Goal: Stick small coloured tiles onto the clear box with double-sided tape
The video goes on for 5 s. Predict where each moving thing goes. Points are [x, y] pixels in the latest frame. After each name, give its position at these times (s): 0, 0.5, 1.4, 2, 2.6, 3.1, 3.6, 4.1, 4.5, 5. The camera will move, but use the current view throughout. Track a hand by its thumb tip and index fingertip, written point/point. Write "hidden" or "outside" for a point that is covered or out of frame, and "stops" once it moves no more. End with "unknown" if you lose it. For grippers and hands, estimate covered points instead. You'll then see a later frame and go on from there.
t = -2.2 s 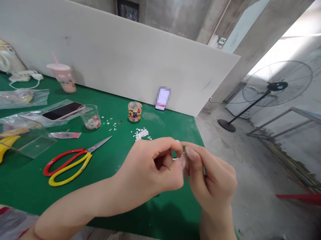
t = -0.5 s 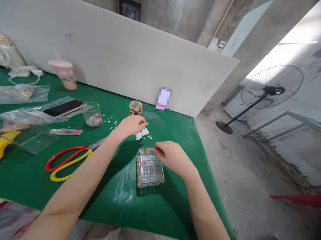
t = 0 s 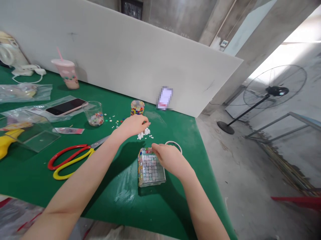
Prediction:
left hand: [150, 124]/[147, 130] [149, 124]/[148, 130] [150, 125]/[148, 130] [149, 125]/[147, 131] [150, 124]/[147, 131] [161, 149]/[157, 149] [157, 153]/[151, 154] [157, 149]/[148, 146] [153, 153]/[154, 150] [153, 151]/[154, 151]
right hand: [155, 149]/[154, 156] [157, 146]/[160, 155] [156, 148]/[161, 156] [155, 148]/[160, 155] [155, 150]/[156, 156] [164, 139]/[166, 153] [168, 142]/[162, 143] [166, 143]/[157, 142] [164, 144]/[153, 144] [163, 145]/[153, 145]

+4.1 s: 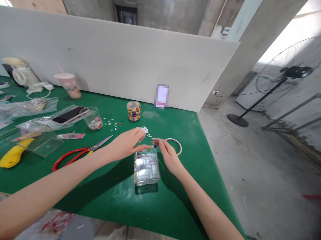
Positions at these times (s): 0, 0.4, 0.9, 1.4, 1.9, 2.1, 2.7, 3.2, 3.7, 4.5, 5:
clear plastic box with mosaic tiles: [147, 167] [147, 166] [147, 166] [147, 167] [147, 166] [147, 167] [147, 166] [147, 166] [145, 172] [145, 176] [145, 176]
left hand: [150, 147]/[141, 144] [147, 151]/[148, 148] [147, 150]/[148, 149] [148, 151]/[150, 149] [148, 144]/[149, 144] [151, 147]/[151, 140] [154, 150]/[149, 145] [153, 143]/[150, 148] [153, 158]/[153, 149] [153, 159]/[155, 155] [155, 159]/[154, 155]
right hand: [159, 141]/[152, 141] [156, 142]/[147, 142] [155, 143]/[147, 143] [155, 143]/[146, 144] [156, 143]/[147, 144] [158, 142]/[149, 144] [159, 142]/[154, 141] [160, 142]/[154, 141] [162, 151]/[157, 146] [165, 153]/[156, 148] [165, 154]/[154, 149]

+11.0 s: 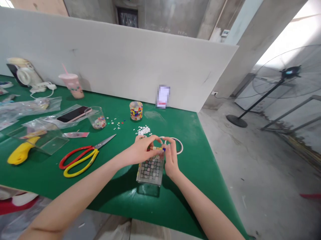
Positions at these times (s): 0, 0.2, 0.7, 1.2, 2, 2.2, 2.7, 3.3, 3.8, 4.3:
clear plastic box with mosaic tiles: [150, 169] [151, 164] stops
thin roll of white double-sided tape: [174, 146] [174, 146] [173, 145] [173, 146] [173, 146] [173, 146] [174, 147] [175, 148] [182, 151] [181, 125]
small yellowish mosaic tile: hidden hidden hidden hidden hidden [121, 118] [138, 131] [128, 116] [114, 94] [151, 106]
left hand: [162, 150]/[161, 145] [159, 140]/[159, 142] [118, 120]/[113, 122] [121, 123]/[118, 120] [125, 119]/[124, 119] [127, 118]/[128, 119] [138, 126]/[140, 128] [118, 114]/[119, 114] [117, 93]/[120, 94] [155, 107]/[157, 108]
right hand: [168, 146]/[162, 140] [164, 145]/[161, 139] [167, 139]/[171, 141] [164, 146]/[169, 144] [163, 149]/[168, 145] [163, 149]/[168, 145] [166, 150]/[170, 148] [167, 150]/[171, 149] [170, 150]/[173, 146] [177, 130]/[176, 131]

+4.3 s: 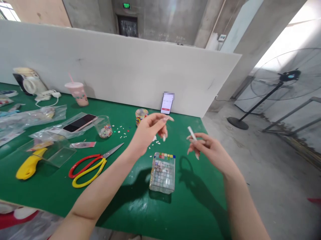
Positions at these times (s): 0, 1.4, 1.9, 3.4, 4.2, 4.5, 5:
thin roll of white double-sided tape: [193, 135] [189, 132] [178, 146] [181, 150] [179, 152] [168, 144] [174, 145]
small yellowish mosaic tile: [166, 119] hidden [161, 128] [175, 142] hidden hidden hidden
left hand: [169, 120]/[171, 120] [171, 150]/[188, 136] [164, 118]/[167, 132] [178, 136]/[177, 145] [178, 143]/[183, 126] [166, 134]/[169, 110] [160, 142]/[174, 126]
right hand: [189, 141]/[187, 141] [186, 152]/[176, 146] [184, 157]/[176, 169] [182, 154]/[169, 162] [180, 156]/[172, 167] [174, 155]/[161, 150] [176, 159]/[163, 146]

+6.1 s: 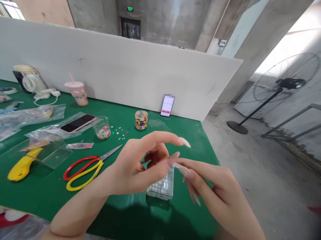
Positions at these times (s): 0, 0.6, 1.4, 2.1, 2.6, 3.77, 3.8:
thin roll of white double-sided tape: [181, 167] [187, 156] [181, 150] hidden hidden hidden hidden
small yellowish mosaic tile: hidden [108, 99] [144, 131] [183, 166] [184, 155] [174, 155] [174, 156]
left hand: [170, 159]/[183, 145] [128, 108]/[121, 109] [182, 146]/[174, 138] [176, 161]/[182, 139] [169, 145]/[176, 169] [175, 144]/[170, 164] [174, 144]/[169, 164]
right hand: [183, 170]/[164, 163] [202, 160]/[185, 153] [179, 152]/[170, 138] [185, 165]/[179, 158] [186, 160]/[188, 156] [174, 161]/[175, 157] [173, 161]/[175, 157]

